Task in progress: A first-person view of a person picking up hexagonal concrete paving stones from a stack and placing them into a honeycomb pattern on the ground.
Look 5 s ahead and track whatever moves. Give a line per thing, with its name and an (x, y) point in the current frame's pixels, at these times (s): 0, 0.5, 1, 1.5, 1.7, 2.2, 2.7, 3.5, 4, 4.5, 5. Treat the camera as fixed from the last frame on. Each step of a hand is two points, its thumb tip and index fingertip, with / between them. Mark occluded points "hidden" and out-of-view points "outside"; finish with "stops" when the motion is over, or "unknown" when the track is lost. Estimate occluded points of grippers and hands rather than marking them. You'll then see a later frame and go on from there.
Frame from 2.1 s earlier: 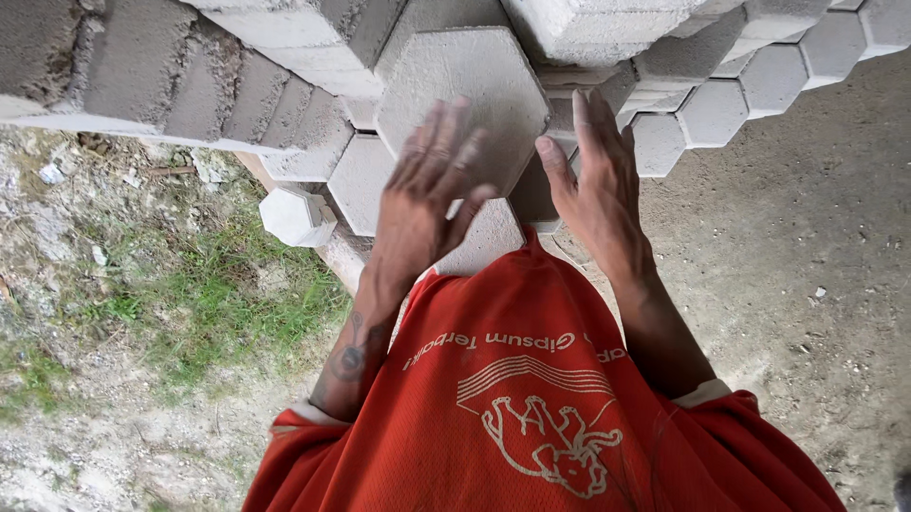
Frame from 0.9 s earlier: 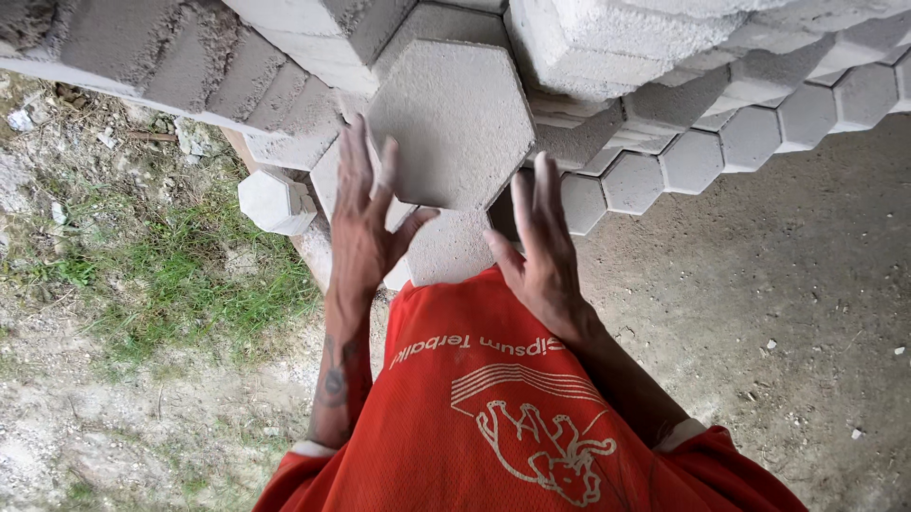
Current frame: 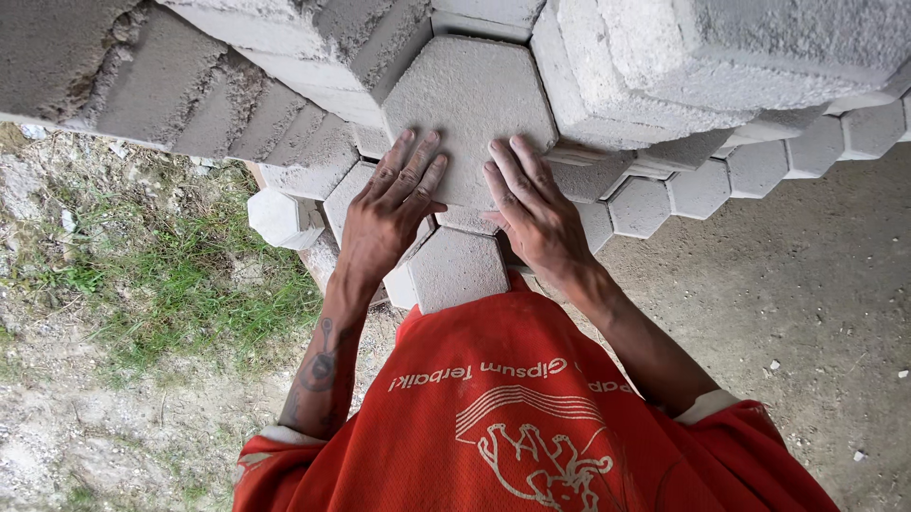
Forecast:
grey hexagonal concrete paver: (470, 121) (472, 114) (473, 145) (474, 166) hidden hidden hidden hidden hidden hidden hidden
left hand: (453, 200)/(451, 156) (454, 198)/(449, 150) (448, 222)/(445, 180) (456, 316)/(435, 288) (485, 361)/(488, 341) (511, 411)/(511, 388) (557, 393)/(545, 375) (518, 327)/(512, 322) (520, 304)/(513, 297) (514, 289)/(510, 276) (521, 298)/(518, 288)
right hand: (476, 211)/(481, 166) (478, 205)/(483, 161) (478, 215)/(492, 178) (537, 296)/(546, 265) (552, 346)/(556, 324) (568, 401)/(570, 381) (604, 349)/(599, 330) (549, 266)/(546, 264) (556, 240)/(562, 230) (566, 261)/(573, 233) (574, 260)/(564, 244)

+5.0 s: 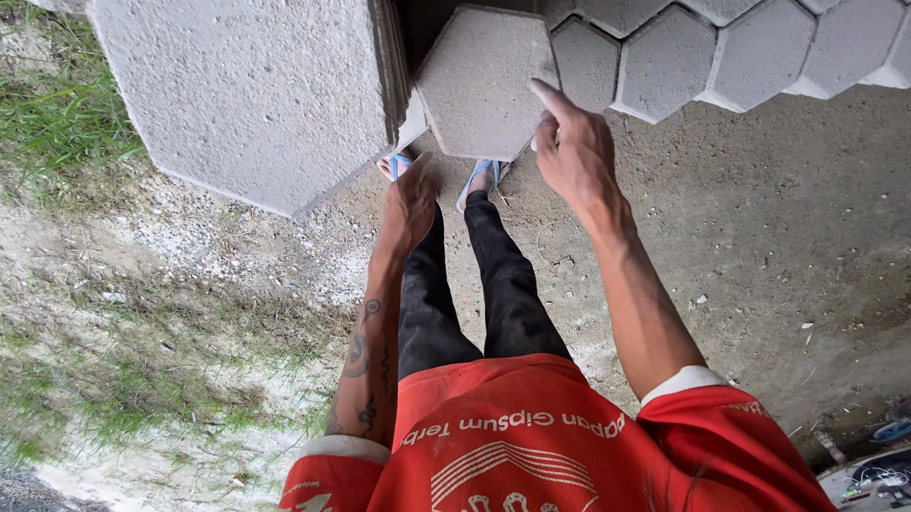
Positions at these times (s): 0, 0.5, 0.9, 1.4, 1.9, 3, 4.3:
grey hexagonal concrete paver: (485, 82) (490, 86) (490, 94) (490, 94) (490, 94) (491, 101) outside
left hand: (431, 174)/(431, 155) (449, 179)/(447, 158) (450, 184)/(446, 165) (452, 188)/(449, 169) (448, 186)/(436, 162) (443, 153)/(420, 115) outside/(396, 458)
right hand: (546, 117)/(535, 78) (519, 156)/(512, 98) (520, 173)/(496, 154) (502, 172)/(490, 157) (563, 107)/(590, 76) (544, 83)/(558, 50) outside

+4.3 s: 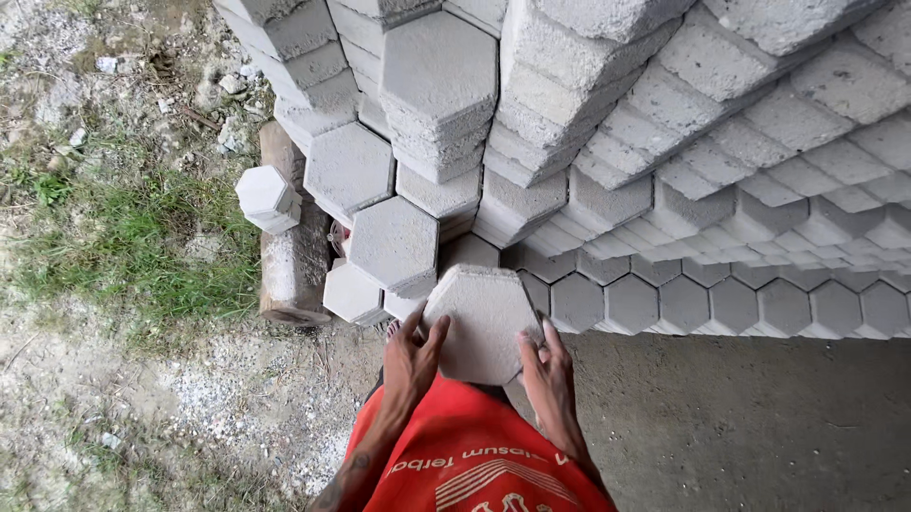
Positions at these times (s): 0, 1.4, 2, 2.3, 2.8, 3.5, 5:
grey hexagonal concrete paver: (483, 326) (430, 51) (406, 54) (414, 48) (425, 9) (425, 11) (427, 19)
left hand: (446, 317)/(430, 303) (392, 13)/(379, 27) (374, 66)/(352, 7) (365, 97)/(397, 68) (379, 61)/(405, 32) (377, 54)/(400, 17) (388, 208)/(398, 178)
right hand: (523, 335)/(538, 318) (471, 62)/(499, 58) (403, 130)/(427, 67) (415, 125)/(424, 78) (415, 88)/(427, 36) (428, 92)/(429, 34) (421, 193)/(433, 151)

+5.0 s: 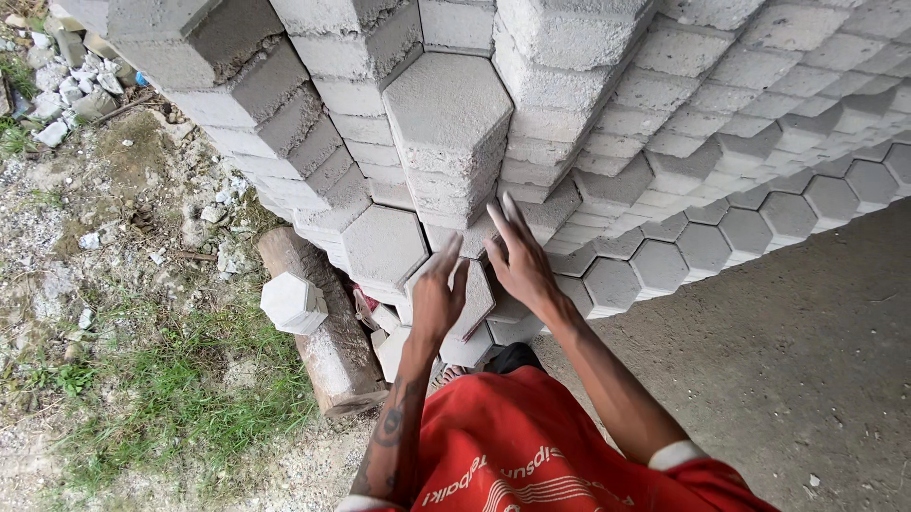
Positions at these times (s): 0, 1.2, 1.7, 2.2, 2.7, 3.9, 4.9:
grey hexagonal concrete paver: (508, 303) (501, 282) (504, 282) (508, 285) (512, 295) (547, 326) (557, 265)
left hand: (466, 264)/(464, 236) (511, 329)/(505, 333) (504, 335)/(502, 337) (506, 333)/(499, 331) (500, 324)/(490, 322) (529, 334)/(515, 336) (516, 271)/(494, 264)
right hand: (487, 241)/(486, 203) (524, 274)/(521, 278) (537, 298)/(533, 277) (532, 290)/(529, 290) (540, 281)/(547, 270) (568, 313)/(571, 314) (606, 259)/(611, 239)

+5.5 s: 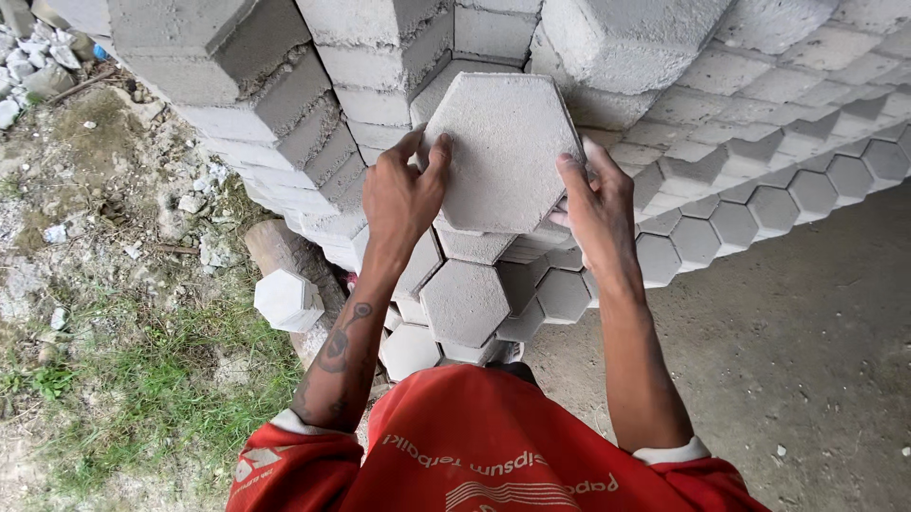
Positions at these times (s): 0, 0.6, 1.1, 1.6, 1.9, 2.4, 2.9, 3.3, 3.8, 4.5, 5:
grey hexagonal concrete paver: (500, 152) (504, 124) (514, 116) (513, 127) (504, 132) (503, 129) (509, 120) (511, 110) (497, 73) (490, 49) (498, 75)
left hand: (450, 143)/(429, 135) (450, 92)/(426, 137) (474, 163)/(440, 106) (464, 181)/(436, 155) (433, 175)/(409, 152) (474, 214)/(433, 178) (481, 203)/(464, 158) (486, 193)/(491, 150) (473, 156)/(472, 113) (469, 134)/(465, 91) (478, 167)/(456, 114)
right hand: (560, 154)/(579, 135) (563, 112)/(575, 96) (531, 207)/(576, 147) (553, 159)/(584, 116) (534, 184)/(573, 135) (560, 152)/(584, 112) (514, 201)/(568, 124) (519, 191)/(529, 144) (503, 154)/(511, 105) (495, 135)/(505, 84) (507, 159)/(527, 103)

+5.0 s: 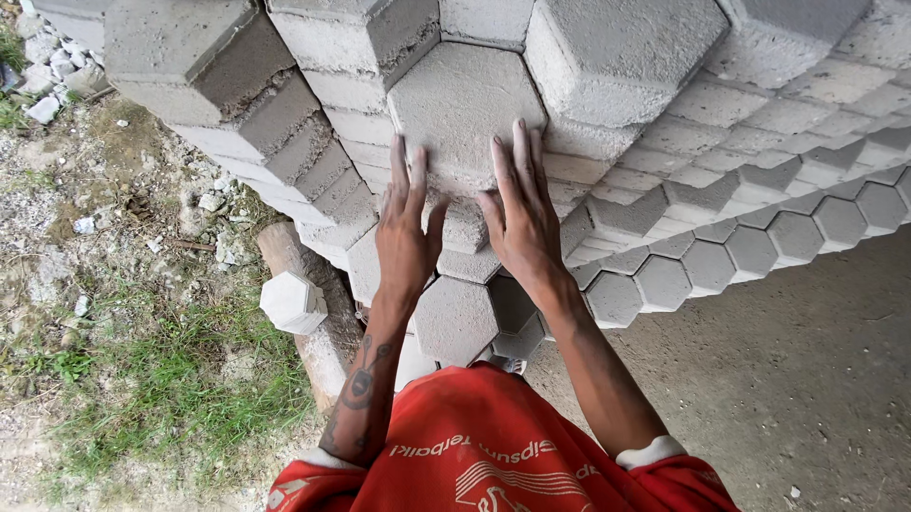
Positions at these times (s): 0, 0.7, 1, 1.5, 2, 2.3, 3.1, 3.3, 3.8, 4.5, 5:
grey hexagonal concrete paver: (510, 303) (510, 303) (510, 303) (510, 303) (510, 303) (510, 303) (510, 303) (510, 303) (510, 303) (518, 312) (510, 322)
left hand: (451, 197)/(424, 147) (506, 329)/(495, 306) (523, 379)/(509, 352) (502, 458)/(484, 435) (545, 448)/(524, 433) (539, 398)/(529, 393) (494, 386)/(501, 392) (494, 391)/(499, 395) (487, 378)/(493, 385) (484, 380)/(484, 378) (502, 357)/(495, 361)
right hand: (475, 192)/(493, 139) (545, 354)/(544, 335) (580, 376)/(580, 350) (576, 464)/(578, 439) (579, 403)/(573, 387) (536, 368)/(534, 364) (509, 347)/(506, 340) (507, 352)/(500, 334) (540, 312)/(541, 308) (527, 319)/(524, 323) (545, 329)/(547, 324)

